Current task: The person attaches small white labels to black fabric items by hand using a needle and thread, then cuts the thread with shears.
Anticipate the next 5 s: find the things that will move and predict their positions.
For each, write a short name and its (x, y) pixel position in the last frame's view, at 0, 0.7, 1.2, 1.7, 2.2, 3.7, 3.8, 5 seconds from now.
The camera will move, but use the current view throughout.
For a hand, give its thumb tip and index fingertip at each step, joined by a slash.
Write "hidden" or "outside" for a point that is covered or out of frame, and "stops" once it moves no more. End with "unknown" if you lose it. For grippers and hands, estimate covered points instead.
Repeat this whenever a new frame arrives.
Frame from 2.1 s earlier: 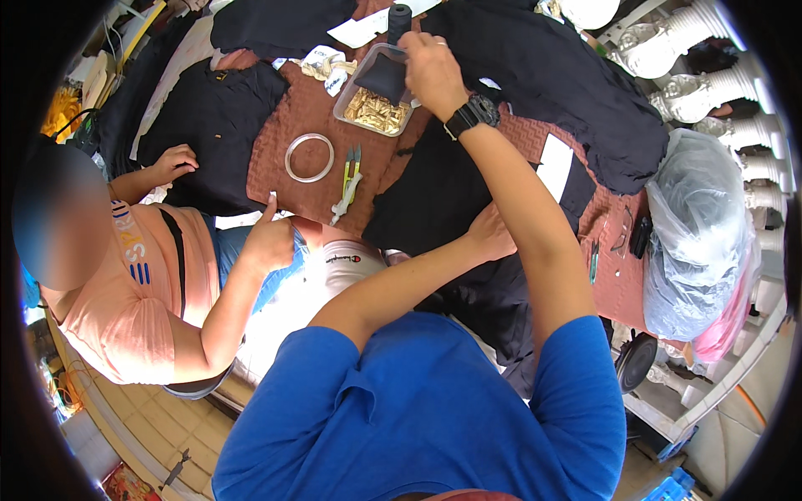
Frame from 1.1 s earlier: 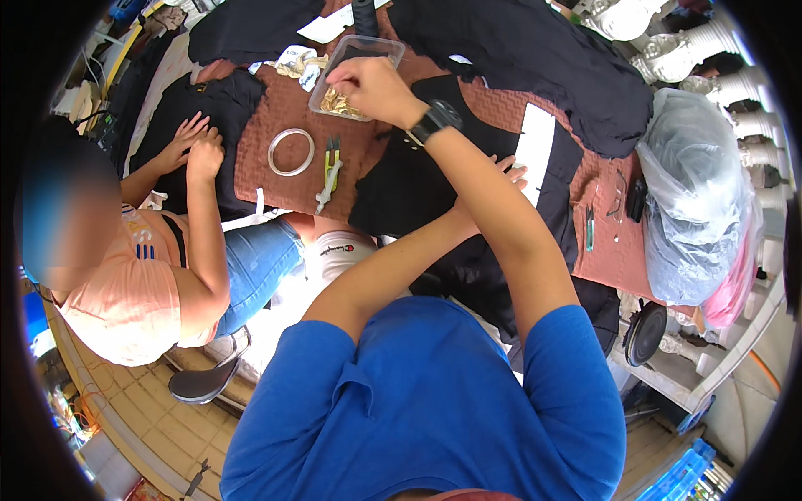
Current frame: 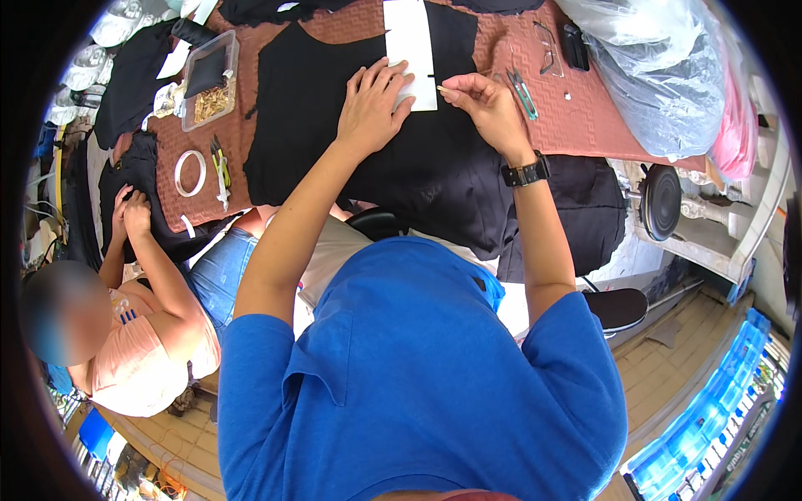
small gold metal tag: (440, 89) (427, 77) (432, 75) (434, 74) hidden (433, 75) stops
right hand: (449, 93)/(445, 86) (441, 74)/(435, 72) (437, 73)/(443, 64) (440, 71)/(445, 63) (327, 52)/(327, 42) (437, 54)/(437, 51) (440, 60)/(440, 58) (436, 69)/(439, 54)

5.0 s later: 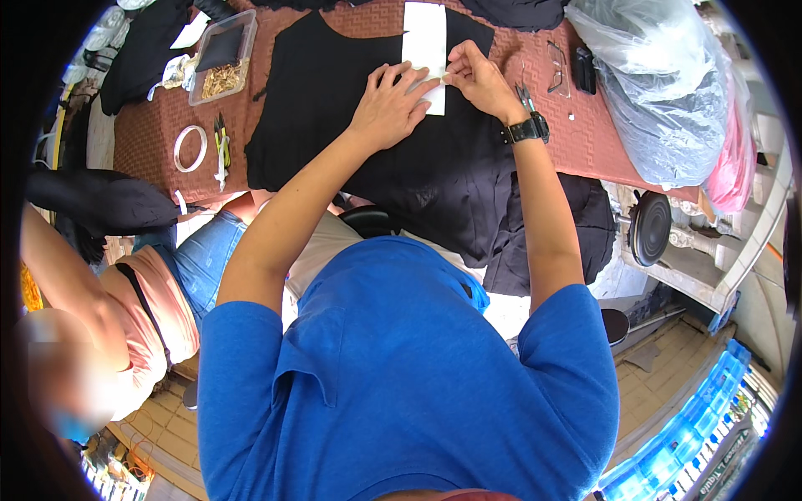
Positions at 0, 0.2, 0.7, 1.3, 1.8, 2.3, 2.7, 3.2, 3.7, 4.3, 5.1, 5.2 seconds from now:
white paper template: (425, 56) (425, 56) (425, 56) (425, 56) (425, 56) (425, 58) (428, 48) outside (563, 13) stops
left hand: (425, 104)/(438, 81) (426, 104)/(438, 80) (426, 104)/(438, 81) (427, 103)/(439, 80) (426, 103)/(438, 81) (415, 73)/(397, 62) (415, 62)/(401, 53) outside (463, 38)/(468, 36) (412, 68)/(436, 57) (442, 112)/(444, 88) (445, 112)/(447, 88)
right hand: (447, 76)/(452, 61) (448, 76)/(454, 60) (448, 74)/(451, 56) (451, 72)/(452, 53) (461, 89)/(463, 74) (461, 94)/(457, 83) (454, 97)/(452, 81) (444, 109)/(448, 89) (431, 126)/(439, 104) (440, 135)/(447, 100) (528, 59)/(532, 55) (519, 59)/(529, 50)

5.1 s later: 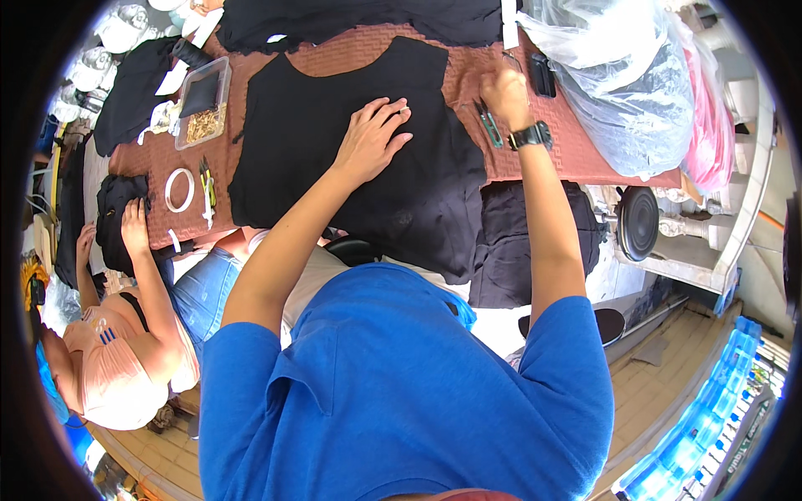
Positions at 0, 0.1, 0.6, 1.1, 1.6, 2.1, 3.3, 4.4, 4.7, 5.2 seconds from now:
black sleeveless top: (370, 182) (370, 182) (370, 182) (370, 182) (370, 182) (370, 182) (370, 182) (370, 182) (359, 156) (335, 33)
small gold metal tag: (405, 108) (405, 108) (405, 108) (405, 108) (405, 108) (405, 108) (405, 108) (405, 108) (400, 101) outside
small white tape strip: (406, 107) (406, 107) (406, 107) (406, 107) (406, 107) (406, 107) (406, 107) (406, 107) (399, 99) outside
green thread snips: (489, 124) (489, 124) (489, 124) (488, 132) (487, 140) (510, 136) stops
needle with black thread: (480, 78) (480, 78) (508, 69) (505, 146) (473, 74) (486, 35) (519, 147) (465, 100) (442, 80) (446, 107)
left hand: (408, 137)/(407, 114) (410, 137)/(410, 114) (415, 134)/(416, 111) (489, 168)/(506, 134) (468, 72)/(477, 71) (462, 29)/(476, 35) (308, 217)/(313, 225) (272, 108)/(259, 108) (268, 82)/(259, 88) outside
right hand: (488, 75)/(493, 70) (481, 75)/(489, 66) (512, 75)/(514, 64) (530, 140)/(528, 130) (492, 144)/(493, 130) (517, 128)/(534, 118) (537, 135)/(538, 130) (472, 97)/(473, 98) (441, 80)/(452, 85) outside

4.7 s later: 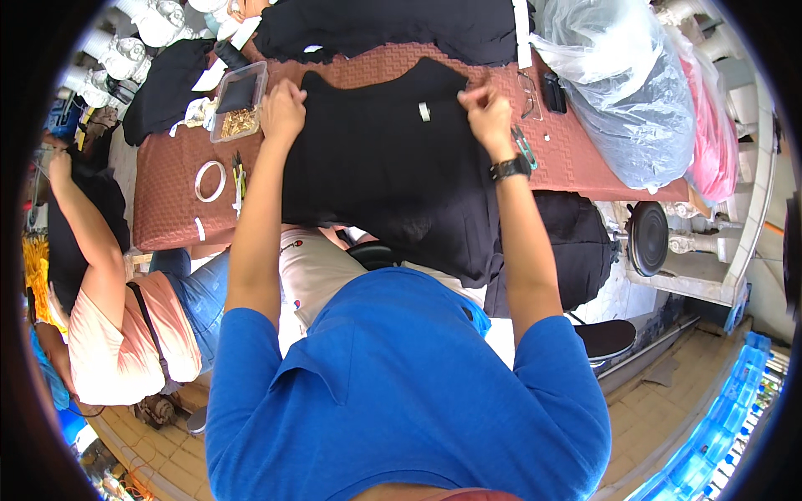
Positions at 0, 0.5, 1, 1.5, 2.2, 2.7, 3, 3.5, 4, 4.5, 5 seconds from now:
black sleeveless top: (386, 160) (380, 35) (368, 140) (378, 154) (385, 157) (375, 143) (365, 139) (370, 141) (371, 134) (376, 137) (374, 141)
small gold metal tag: (425, 113) outside (413, 156) (413, 155) (408, 159) (401, 141) (395, 146) (405, 179) (401, 161) stops
small white tape strip: (424, 111) outside (413, 155) (412, 154) (407, 158) (400, 141) (393, 145) (403, 178) (399, 161) (399, 160) (393, 158)
needle with black thread: (462, 95) (467, 119) (472, 148) hidden hidden hidden hidden hidden hidden hidden hidden
left hand: (302, 89)/(292, 95) outside (331, 120)/(327, 105) (389, 131)/(376, 118) (389, 145)/(400, 144) (380, 122)/(409, 109) (375, 119)/(392, 89) (380, 183)/(379, 181) (377, 158)/(395, 152) (399, 160)/(396, 140) (396, 160)/(387, 141)
right hand: (461, 95)/(472, 100) outside (476, 145)/(482, 148) (633, 231)/(635, 222) (537, 143)/(531, 137) (426, 112)/(419, 114) (404, 152)/(385, 155) (413, 161)/(399, 160) (415, 164)/(404, 159) (417, 170)/(404, 158) (421, 171)/(406, 155)

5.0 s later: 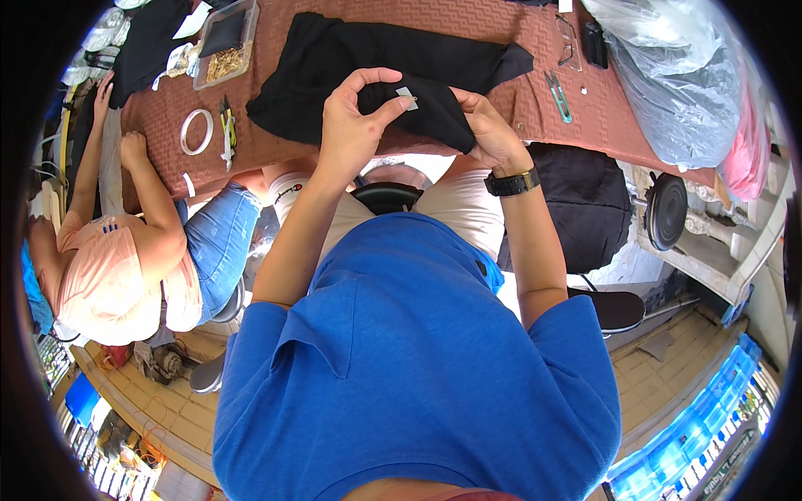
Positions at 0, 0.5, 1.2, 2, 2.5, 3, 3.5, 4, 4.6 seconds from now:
small gold metal tag: (411, 100) (412, 101) (413, 98) (408, 86) (400, 87) (413, 82) stops
small white tape strip: (407, 98) (407, 100) (408, 97) (404, 83) (396, 85) (406, 76) stops
needle with black thread: hidden hidden (471, 79) (620, 189) (716, 337) (420, 92) (422, 80) stops
left hand: (411, 100)/(400, 77) (411, 103)/(405, 72) (408, 102)/(402, 69) (403, 87)/(392, 59) (394, 90)/(386, 63) (409, 86)/(398, 53) stops
right hand: (440, 113)/(422, 93) (443, 112)/(424, 96) (461, 86)/(469, 68) (708, 269)/(717, 259) (715, 390)/(729, 392) (429, 100)/(426, 91) (434, 91)/(431, 80) stops

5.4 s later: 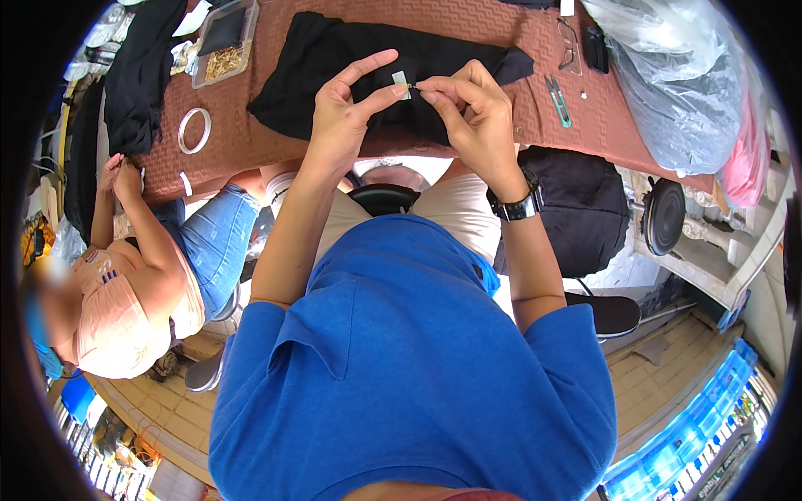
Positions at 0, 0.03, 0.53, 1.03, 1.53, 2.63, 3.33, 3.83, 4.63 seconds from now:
right hand: (433, 96)/(424, 84) (433, 96)/(423, 84) (429, 97)/(424, 86) (432, 97)/(426, 87) (419, 94)/(411, 86) (728, 251)/(755, 267) (436, 97)/(427, 83) stops

